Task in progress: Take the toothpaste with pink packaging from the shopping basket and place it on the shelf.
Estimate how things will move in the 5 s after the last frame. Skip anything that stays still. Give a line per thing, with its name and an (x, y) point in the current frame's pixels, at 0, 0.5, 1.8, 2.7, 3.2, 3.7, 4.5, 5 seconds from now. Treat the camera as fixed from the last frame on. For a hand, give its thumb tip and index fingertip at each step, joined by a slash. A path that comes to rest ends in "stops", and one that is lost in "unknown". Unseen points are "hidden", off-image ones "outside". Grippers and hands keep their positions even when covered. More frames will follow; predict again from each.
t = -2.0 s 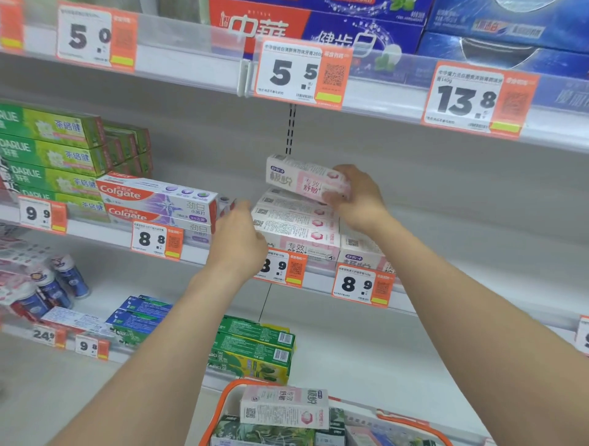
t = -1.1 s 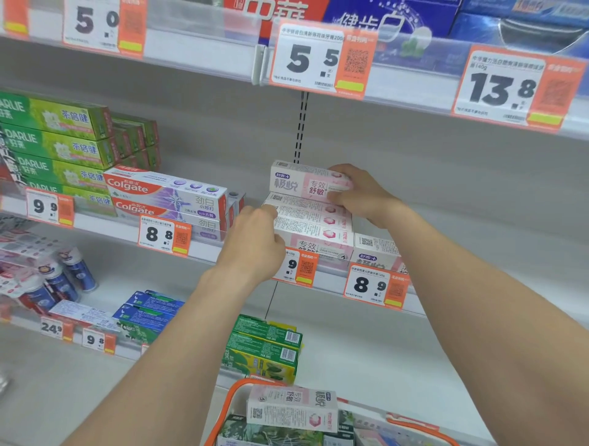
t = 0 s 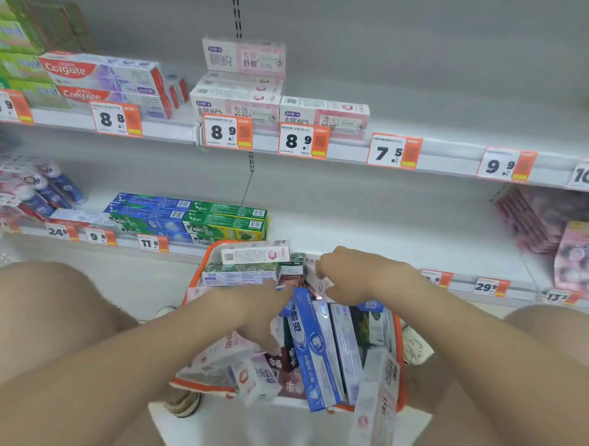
pink and white toothpaste box: (316, 276) (317, 280) (318, 164) (323, 92) stops
pink and white toothpaste box: (224, 350) (259, 317) (237, 174) (266, 149) (258, 152) (281, 122) (268, 122) (241, 47)
left hand: (273, 347)/(286, 297) (277, 314)/(273, 273) (241, 124)/(229, 114) (284, 132)/(276, 101) (295, 119)/(267, 89) (255, 139)/(255, 107) (231, 117)/(244, 109) (226, 103)/(202, 80)
right hand: (335, 281)/(329, 277) (331, 291)/(329, 271) (351, 109)/(355, 107) (357, 88)/(353, 78) (288, 98)/(281, 88) (320, 116)/(302, 125) (295, 97)/(312, 65) (270, 59)/(275, 36)

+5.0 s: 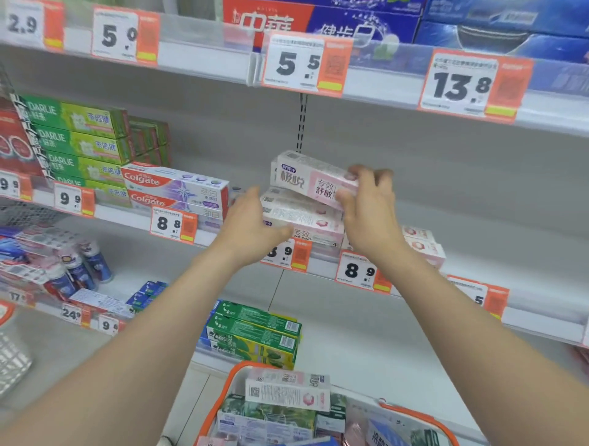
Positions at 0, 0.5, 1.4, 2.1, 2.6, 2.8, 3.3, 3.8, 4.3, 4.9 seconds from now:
pink and white toothpaste box: hidden hidden outside outside outside outside (419, 445) (404, 337) (352, 192) (310, 201)
pink and white toothpaste box: outside outside outside outside outside outside outside (341, 365) (252, 306) (260, 307)
left hand: (292, 231)/(270, 204) (296, 228)/(278, 209) outside outside outside outside/(363, 430) (346, 351)/(370, 359) (331, 281)/(323, 281) (285, 268)/(272, 264) (298, 278)/(292, 260)
right hand: (343, 195)/(350, 174) (334, 191)/(332, 176) outside outside outside outside/(403, 434) (410, 401)/(408, 369) (419, 312)/(401, 301) (370, 196)/(398, 170) (335, 218)/(337, 192)

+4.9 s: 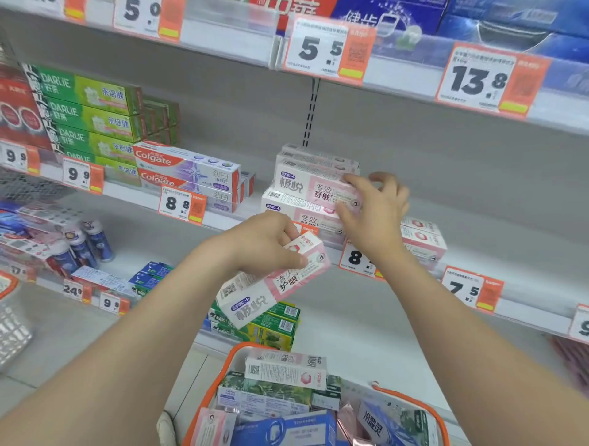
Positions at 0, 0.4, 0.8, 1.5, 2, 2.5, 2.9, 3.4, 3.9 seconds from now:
pink and white toothpaste box: (319, 188) (327, 189) (332, 188) (309, 180) stops
pink and white toothpaste box: (274, 280) (313, 273) (455, 186) (391, 205) (397, 214) stops
pink and white toothpaste box: (286, 370) (286, 370) (286, 370) (286, 370) (286, 370) (286, 370) (282, 371) (308, 362) (388, 307)
pink and white toothpaste box: (214, 429) (214, 429) (214, 429) (214, 429) (214, 429) (214, 429) outside outside (309, 322)
left hand: (306, 259)/(300, 242) (344, 239)/(340, 231) (335, 213)/(335, 195) (355, 214)/(358, 189) (352, 235)/(352, 228) (274, 387)/(266, 382) (210, 426)/(229, 412) outside/(258, 416) (306, 272)/(308, 254)
right hand: (342, 205)/(345, 180) (349, 255)/(342, 234) (465, 205)/(474, 213) (418, 216)/(401, 205) (407, 214)/(395, 216) (354, 383)/(366, 393) (315, 389)/(304, 357) (312, 345)/(318, 334) (424, 257)/(426, 272)

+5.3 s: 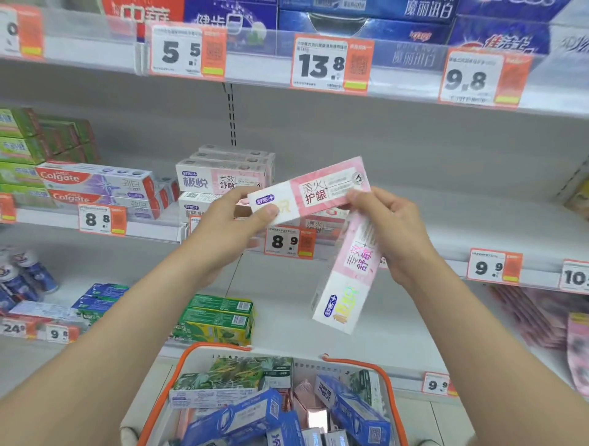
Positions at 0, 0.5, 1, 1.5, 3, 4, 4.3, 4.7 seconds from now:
pink and white toothpaste box: (352, 274) (346, 272) (346, 281) (286, 244) (218, 184) (222, 185) (217, 184) (217, 184)
left hand: (273, 207)/(266, 193) (284, 196)/(275, 172) (279, 205)/(274, 180) (260, 256)/(263, 226) (193, 181)/(188, 170) (196, 192)/(178, 169) (253, 210)/(265, 168) (267, 222)/(276, 180)
right hand: (349, 199)/(341, 196) (341, 203)/(344, 202) (344, 200)/(371, 199) (339, 199)/(327, 201) (263, 187)/(260, 171) (342, 217)/(357, 174) (351, 216)/(355, 190) (353, 218)/(354, 194)

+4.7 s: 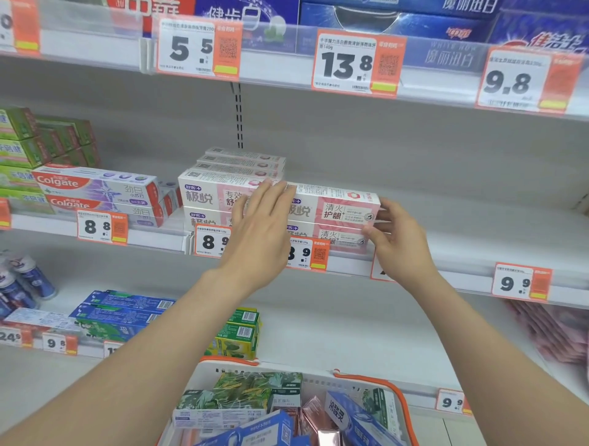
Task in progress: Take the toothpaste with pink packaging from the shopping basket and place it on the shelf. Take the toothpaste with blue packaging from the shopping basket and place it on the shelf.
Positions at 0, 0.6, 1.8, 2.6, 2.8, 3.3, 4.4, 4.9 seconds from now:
blue and white toothpaste box: (357, 420) (357, 420) (357, 420) (339, 399) (342, 412) (361, 339) (482, 238) (433, 241)
left hand: (279, 233)/(289, 188) (213, 190)/(172, 163) (224, 223)/(187, 172) outside/(291, 428) (281, 434)/(296, 427) (348, 384)/(350, 351) (367, 301)/(364, 249) (380, 332)/(374, 301)
right hand: (370, 229)/(371, 203) (269, 180)/(268, 169) (251, 199)/(243, 200) outside/(353, 429) (364, 427)/(355, 404) (423, 324)/(417, 332) (463, 241)/(466, 218) (422, 237)/(410, 222)

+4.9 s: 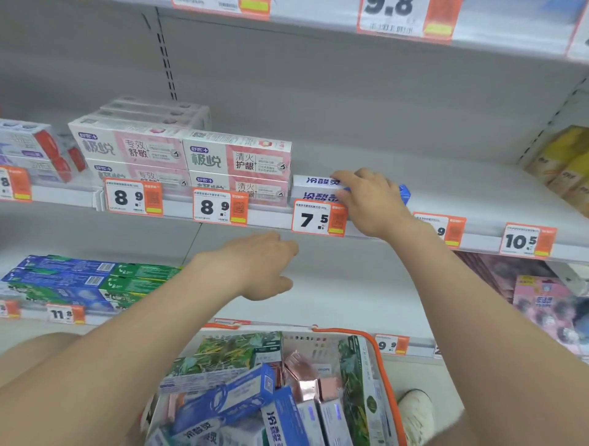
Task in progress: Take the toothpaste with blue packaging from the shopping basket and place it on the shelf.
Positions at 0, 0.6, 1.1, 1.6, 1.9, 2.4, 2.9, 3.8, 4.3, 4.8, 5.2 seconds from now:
blue and white toothpaste box: (351, 191) (347, 203) stops
blue and white toothpaste box: (284, 419) (284, 419) outside (320, 347) (345, 317) (379, 159) (351, 179) (406, 186) stops
blue and white toothpaste box: (224, 401) (224, 401) (238, 392) (253, 305) (273, 278) (291, 267) (290, 264) (313, 228) (323, 228) (329, 224) (375, 162)
left hand: (288, 279)/(291, 252) (257, 400)/(272, 344) (263, 358)/(263, 340) (261, 260)/(262, 240) (279, 233)/(273, 209) (304, 225)/(303, 201) (305, 224)/(303, 199) (260, 176)/(272, 160) (331, 230)/(329, 212) (332, 234)/(310, 192) (277, 201)/(271, 157)
right hand: (342, 188)/(335, 174) (320, 343)/(319, 352) (277, 442)/(309, 427) (308, 289)/(288, 296) (310, 278)/(317, 268) (360, 171)/(353, 132) (330, 175)/(321, 163) (338, 273)/(322, 252) (330, 243)/(351, 203) (328, 235)/(332, 188) (377, 165)/(380, 146)

